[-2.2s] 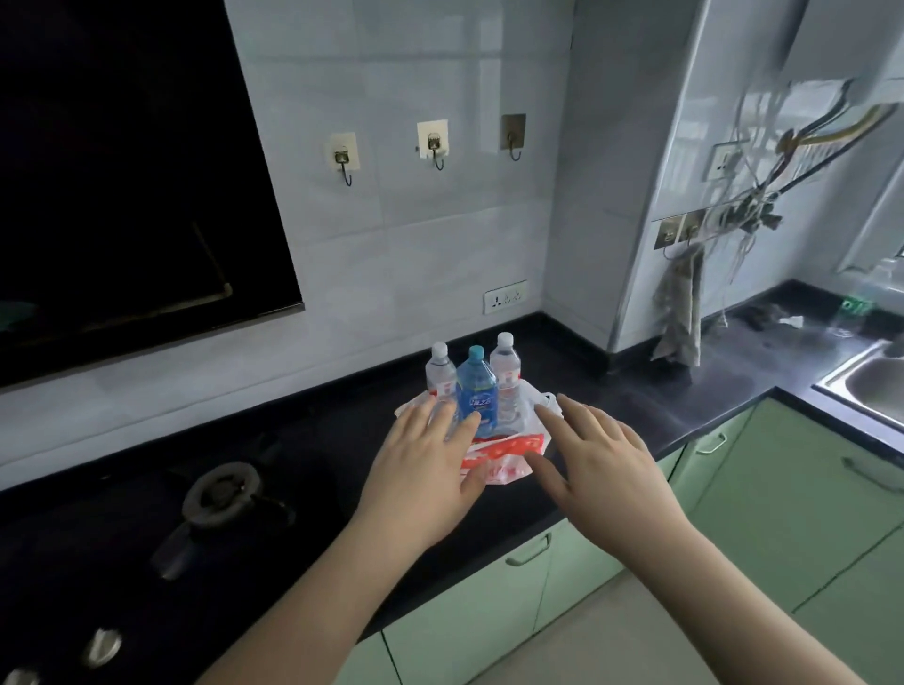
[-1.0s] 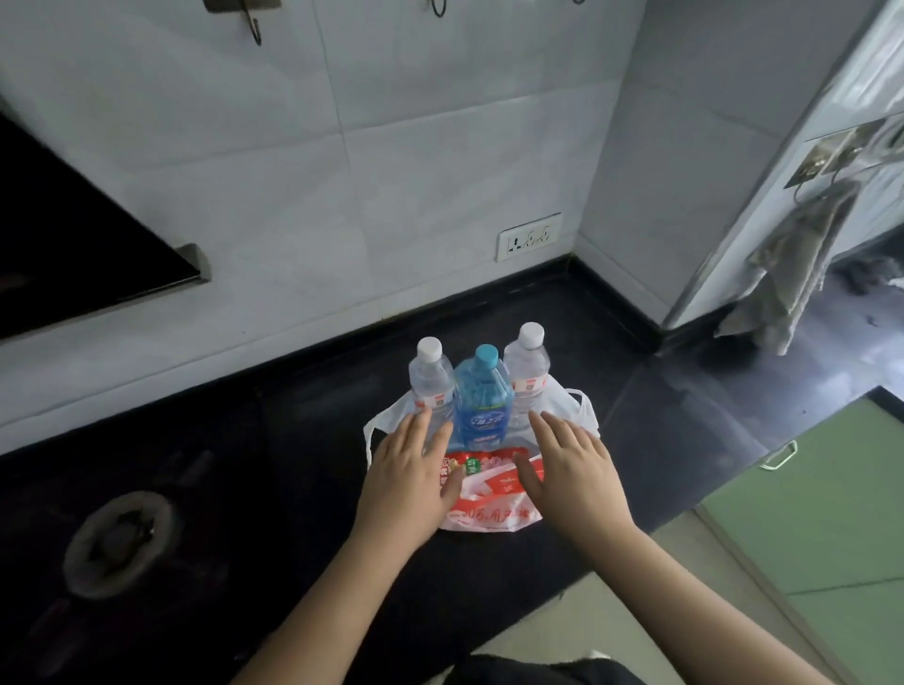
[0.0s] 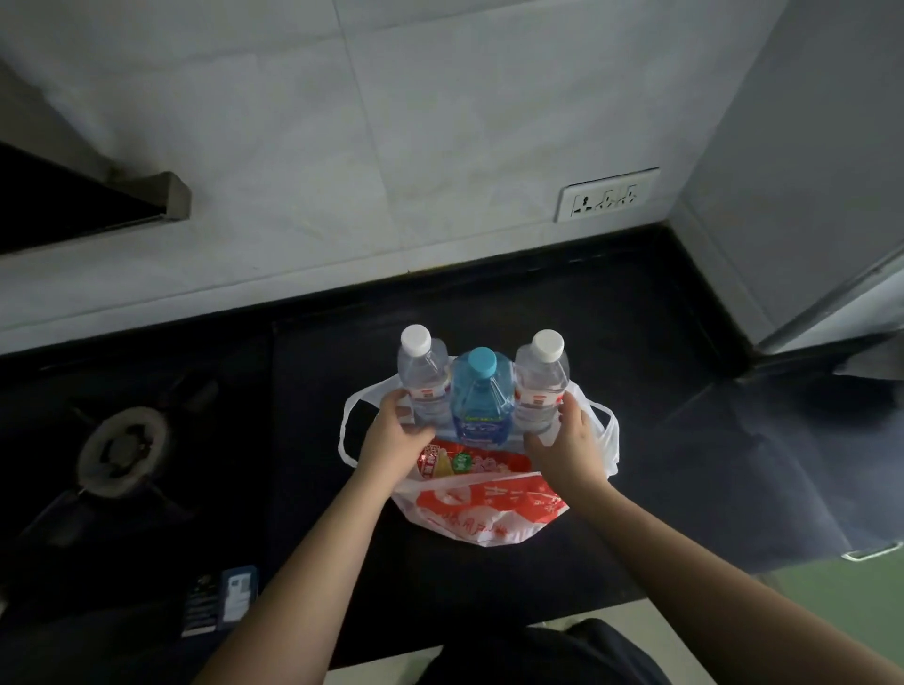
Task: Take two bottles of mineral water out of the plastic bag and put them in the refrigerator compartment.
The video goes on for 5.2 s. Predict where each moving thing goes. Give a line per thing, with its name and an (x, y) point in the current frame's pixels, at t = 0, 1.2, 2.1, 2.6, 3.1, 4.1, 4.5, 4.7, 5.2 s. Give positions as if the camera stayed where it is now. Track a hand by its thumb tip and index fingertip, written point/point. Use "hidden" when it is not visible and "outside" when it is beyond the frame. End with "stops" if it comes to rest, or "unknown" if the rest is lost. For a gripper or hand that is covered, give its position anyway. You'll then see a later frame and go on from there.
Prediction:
clear water bottle with white cap: (425, 379) (383, 395) (171, 526) outside hidden hidden hidden hidden hidden
clear water bottle with white cap: (540, 384) (580, 410) (444, 473) (340, 522) outside hidden hidden hidden hidden
left hand: (441, 425)/(414, 395) (429, 422)/(402, 389) (179, 508)/(272, 478) outside/(108, 641) unknown
right hand: (525, 435)/(549, 395) (531, 435)/(558, 413) (449, 511)/(438, 438) (342, 547)/(322, 493) outside unknown

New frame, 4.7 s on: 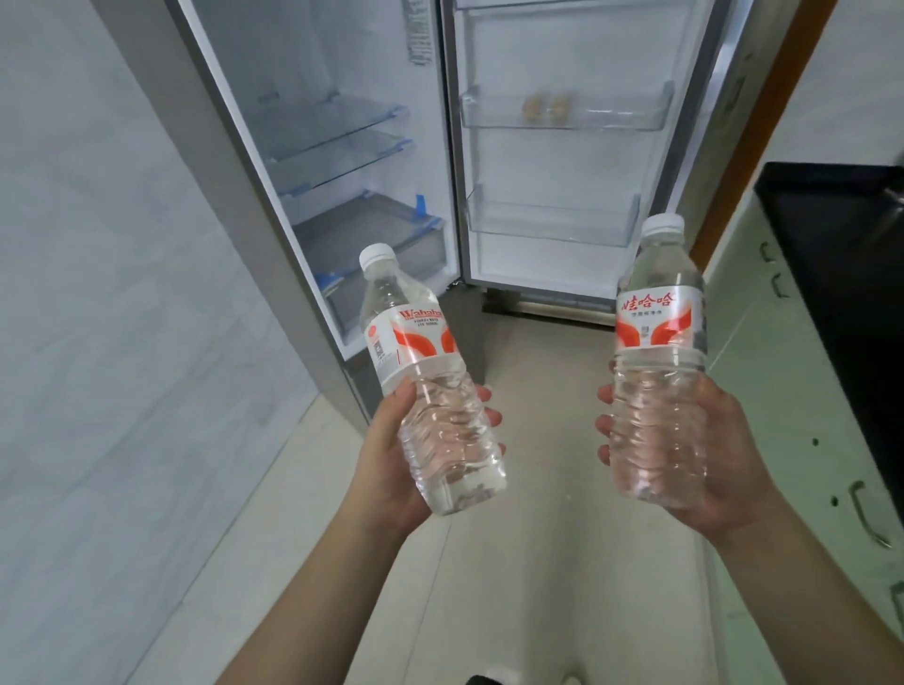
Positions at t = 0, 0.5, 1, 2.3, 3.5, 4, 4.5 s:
clear water bottle with white cap: (429, 381) (443, 249) (359, 187) (342, 119) (257, 76) stops
clear water bottle with white cap: (660, 362) (585, 236) (464, 175) (403, 100) (296, 61) (289, 66) (283, 62)
left hand: (434, 389)/(479, 384) (443, 258)/(477, 266) (362, 193)/(398, 203) (354, 113)/(357, 142) (278, 78)/(251, 81) (273, 78)/(255, 64) (273, 76)/(254, 73)
right hand: (668, 372)/(610, 375) (609, 246)/(555, 265) (474, 177)/(448, 199) (411, 102)/(390, 131) (288, 83)/(294, 69) (286, 93)/(287, 74) (280, 87)/(279, 75)

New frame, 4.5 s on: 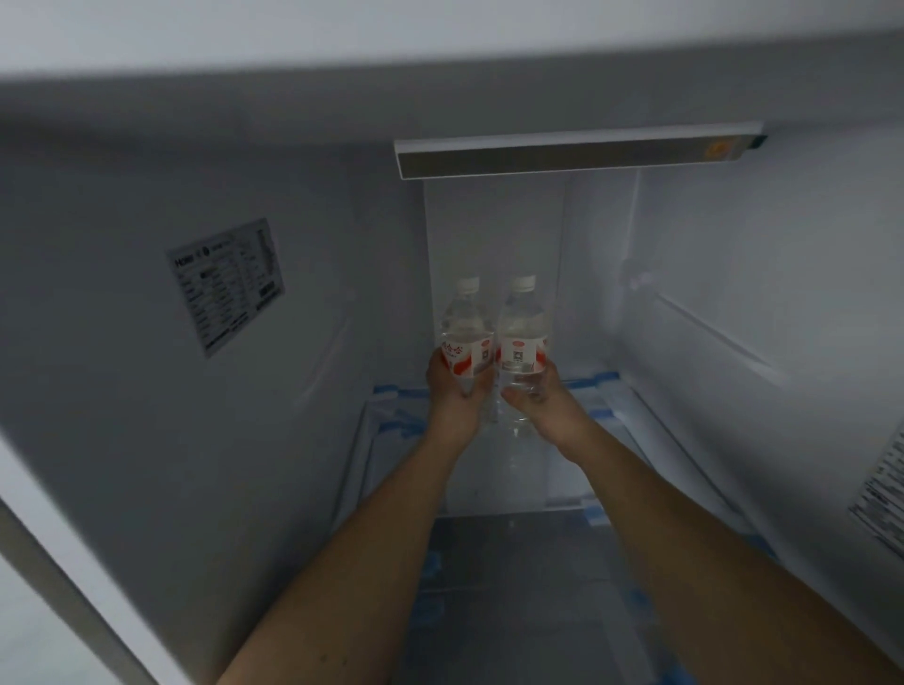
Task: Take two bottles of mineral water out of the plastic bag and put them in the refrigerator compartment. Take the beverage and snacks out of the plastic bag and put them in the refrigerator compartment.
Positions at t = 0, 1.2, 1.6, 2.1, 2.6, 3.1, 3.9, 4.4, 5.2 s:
clear water bottle with white cap: (468, 350) (462, 367) (462, 367) (462, 367) (462, 367) (462, 367) hidden hidden hidden
left hand: (494, 364)/(470, 347) (494, 530)/(465, 456) (536, 647)/(527, 537) outside unknown
right hand: (495, 388)/(512, 355) (505, 508)/(531, 463) (583, 647)/(601, 569) outside unknown

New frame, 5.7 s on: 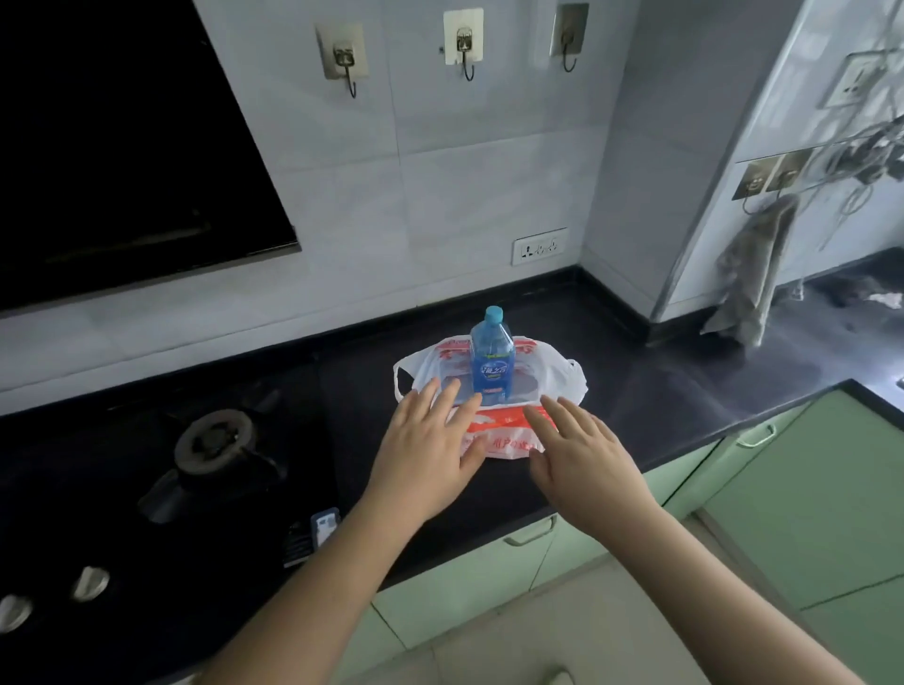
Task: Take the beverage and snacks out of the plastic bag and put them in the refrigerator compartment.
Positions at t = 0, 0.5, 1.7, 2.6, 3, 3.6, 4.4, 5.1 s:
blue beverage bottle: (492, 357) (492, 357) (492, 357) (492, 357) (492, 353) (490, 349) (489, 349) (475, 310)
red snack packet: hidden hidden (491, 410) (487, 410) (500, 410) (545, 388) (563, 333) (574, 328)
white and red plastic bag: (494, 400) (494, 400) (496, 374) (489, 366) stops
left hand: (490, 430)/(477, 382) (505, 400)/(489, 369) (480, 442)/(476, 435) (482, 420)/(481, 417) (506, 365)/(453, 340) (514, 353)/(469, 335) (512, 345)/(472, 347) (485, 309)/(460, 299)
right hand: (537, 450)/(537, 426) (525, 403)/(520, 373) (517, 448)/(513, 439) (495, 433)/(508, 401) (510, 412)/(508, 396) (544, 406)/(539, 391) (553, 350)/(551, 352) (576, 332)/(573, 338)

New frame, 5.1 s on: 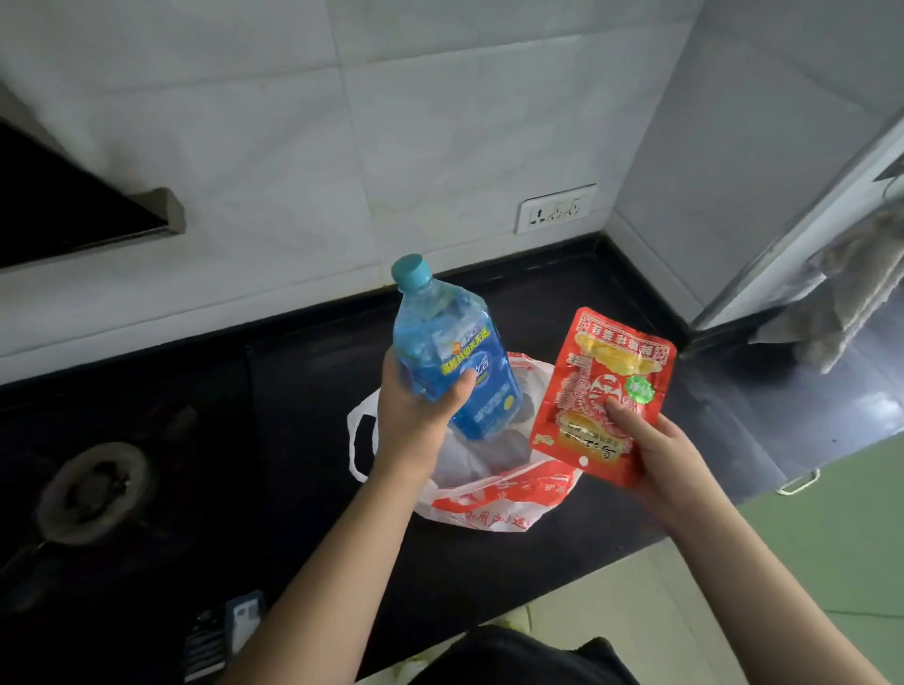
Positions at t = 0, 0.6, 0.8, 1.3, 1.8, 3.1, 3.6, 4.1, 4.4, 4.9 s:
blue beverage bottle: (455, 353) (332, 403) (256, 432) (8, 557) outside hidden hidden hidden hidden hidden
red snack packet: (605, 395) (508, 407) (470, 410) (372, 456) outside hidden hidden hidden hidden hidden
left hand: (470, 368)/(433, 333) (242, 381)/(327, 352) (180, 448)/(262, 391) outside/(6, 519) unknown
right hand: (606, 400)/(598, 397) (511, 414)/(514, 399) (474, 409)/(477, 395) (380, 444)/(375, 428) (239, 675)/(222, 642) unknown

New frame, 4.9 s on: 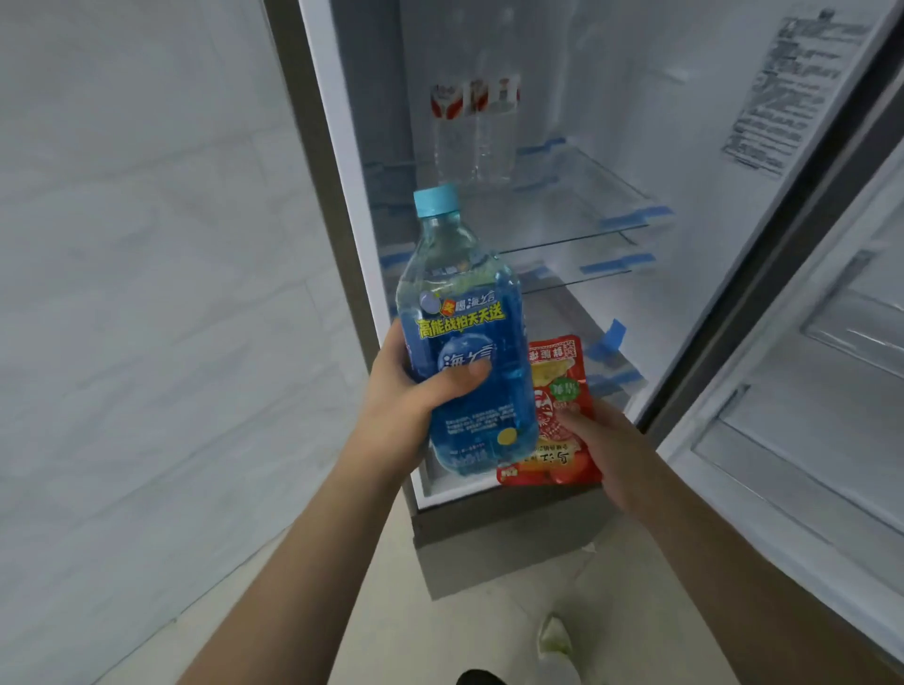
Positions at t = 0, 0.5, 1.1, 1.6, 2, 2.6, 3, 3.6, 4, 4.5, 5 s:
blue beverage bottle: (465, 339) (497, 254) (487, 242) (471, 255) (489, 245) (535, 152) (526, 132) (506, 126) (499, 121) stops
red snack packet: (555, 412) (534, 362) (504, 354) (509, 346) stops
left hand: (483, 363)/(459, 324) (509, 280)/(467, 265) (497, 264)/(451, 256) (484, 282)/(443, 264) (508, 275)/(464, 243) (552, 173)/(504, 138) (542, 165)/(498, 129) (513, 162)/(476, 123) (503, 155)/(473, 123) (482, 169)/(453, 128) (475, 244)/(460, 214)
right hand: (551, 402)/(546, 395) (537, 355)/(536, 367) (511, 347)/(506, 355) (528, 332)/(518, 327) (554, 264)/(526, 254) (541, 210)/(539, 168) (534, 188)/(536, 144) (507, 178)/(513, 138) (498, 174)/(509, 142) (516, 163)/(519, 160) (514, 217)/(528, 201)

